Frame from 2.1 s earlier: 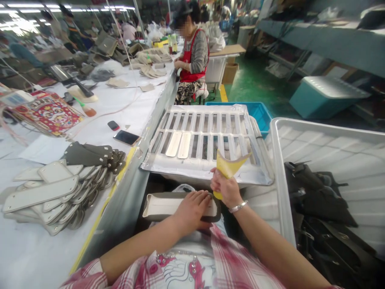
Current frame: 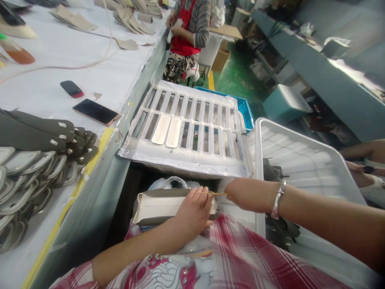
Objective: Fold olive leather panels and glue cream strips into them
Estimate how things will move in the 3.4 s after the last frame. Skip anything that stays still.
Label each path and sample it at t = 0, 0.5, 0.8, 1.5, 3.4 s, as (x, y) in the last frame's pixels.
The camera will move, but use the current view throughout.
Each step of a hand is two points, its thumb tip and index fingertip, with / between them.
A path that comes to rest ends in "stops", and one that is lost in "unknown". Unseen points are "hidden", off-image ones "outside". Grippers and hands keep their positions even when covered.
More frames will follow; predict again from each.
yellow plastic scraper: (220, 194) (246, 188) (230, 176) (224, 168) (234, 184)
left hand: (214, 225)/(213, 195) (209, 228)/(211, 199) (213, 227)/(212, 199) (215, 226)/(214, 198) (216, 237)/(218, 204)
right hand: (231, 197)/(234, 203) (234, 194)/(229, 187) (222, 174)/(215, 175) (217, 169)/(210, 173) (222, 183)/(221, 186)

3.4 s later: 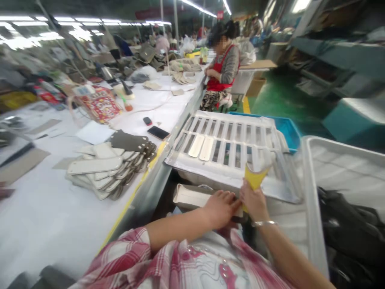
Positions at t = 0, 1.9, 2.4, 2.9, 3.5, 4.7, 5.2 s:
yellow plastic scraper: (253, 181) (179, 174) (181, 177) (187, 178) (196, 188) (171, 224) (176, 210)
olive leather bag with cream base: (206, 201) (210, 200) (208, 196) (206, 191) (205, 193) (203, 206) (208, 197)
left hand: (238, 231)/(241, 201) (171, 193)/(179, 199) unknown
right hand: (242, 178)/(243, 185) (168, 182)/(174, 180) (170, 182)/(176, 181) (174, 181)/(181, 182) (184, 181)/(191, 185) (171, 212)/(168, 216) (176, 203)/(172, 207)

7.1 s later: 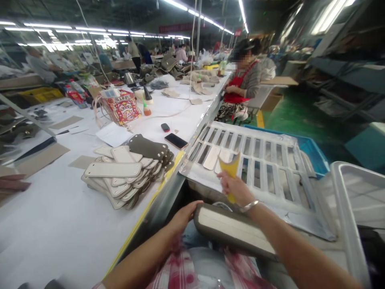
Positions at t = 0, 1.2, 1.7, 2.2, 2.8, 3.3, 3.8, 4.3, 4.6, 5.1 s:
yellow plastic scraper: (230, 174) hidden hidden (268, 207) stops
olive studded panel with cream backing: (113, 170) (113, 170) (103, 158) (83, 135) (231, 231) (227, 232) (237, 234) (236, 230) (231, 230) (227, 231)
left hand: (198, 206)/(203, 201) (164, 183)/(165, 176) unknown

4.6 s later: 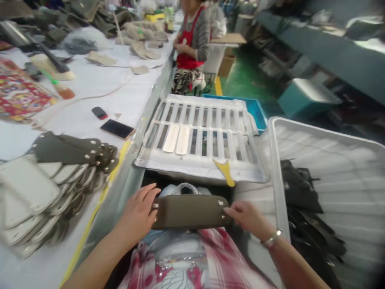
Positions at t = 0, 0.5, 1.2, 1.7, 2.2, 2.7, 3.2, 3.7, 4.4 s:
olive studded panel with cream backing: (190, 211) (198, 212) (199, 209) (198, 210) (199, 212) (195, 209) (187, 211) (177, 212) (176, 212)
left hand: (160, 206)/(165, 193) (227, 229)/(228, 199) (229, 225)/(229, 201) (228, 226)/(229, 198) (229, 225)/(229, 200) (231, 235)/(231, 207) (145, 208)/(141, 216) (149, 209)/(144, 213) (148, 208)/(144, 216)
right hand: (225, 207)/(235, 218) (231, 209)/(238, 219) (231, 210)/(239, 218) (231, 210)/(239, 218) (231, 212)/(239, 220) (229, 209)/(234, 208) (181, 219)/(179, 196) (160, 224)/(156, 196) (156, 222)/(155, 196)

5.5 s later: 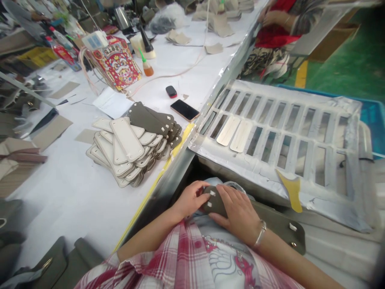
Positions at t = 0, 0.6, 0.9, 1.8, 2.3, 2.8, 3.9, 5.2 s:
olive studded panel with cream backing: (250, 218) (254, 224) (256, 223) (255, 223) (256, 223) (256, 223) (261, 224) (257, 222)
left hand: (209, 196)/(212, 188) (210, 205)/(214, 191) (215, 223)/(221, 183) (279, 249)/(283, 219) (301, 265)/(303, 229) (303, 263)/(308, 229) (313, 266)/(314, 231) (266, 245)/(271, 213)
right hand: (212, 213)/(215, 189) (228, 229)/(220, 212) (256, 238)/(248, 217) (289, 258)/(294, 222) (316, 249)/(299, 228) (317, 251)/(317, 243) (310, 241)/(323, 259) (285, 256)/(283, 218)

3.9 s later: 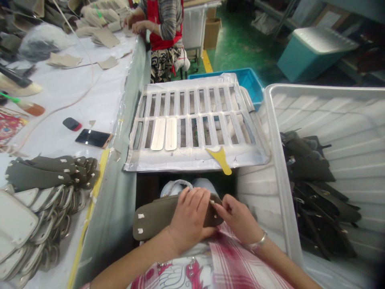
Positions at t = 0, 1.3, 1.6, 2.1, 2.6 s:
left hand: (218, 226)/(211, 196) (185, 233)/(182, 200) (184, 234)/(180, 199) (184, 233)/(181, 200) (129, 228)/(134, 209)
right hand: (216, 203)/(227, 212) (202, 231)/(193, 197) (200, 229)/(189, 198) (195, 228)/(189, 203) (163, 245)/(152, 211)

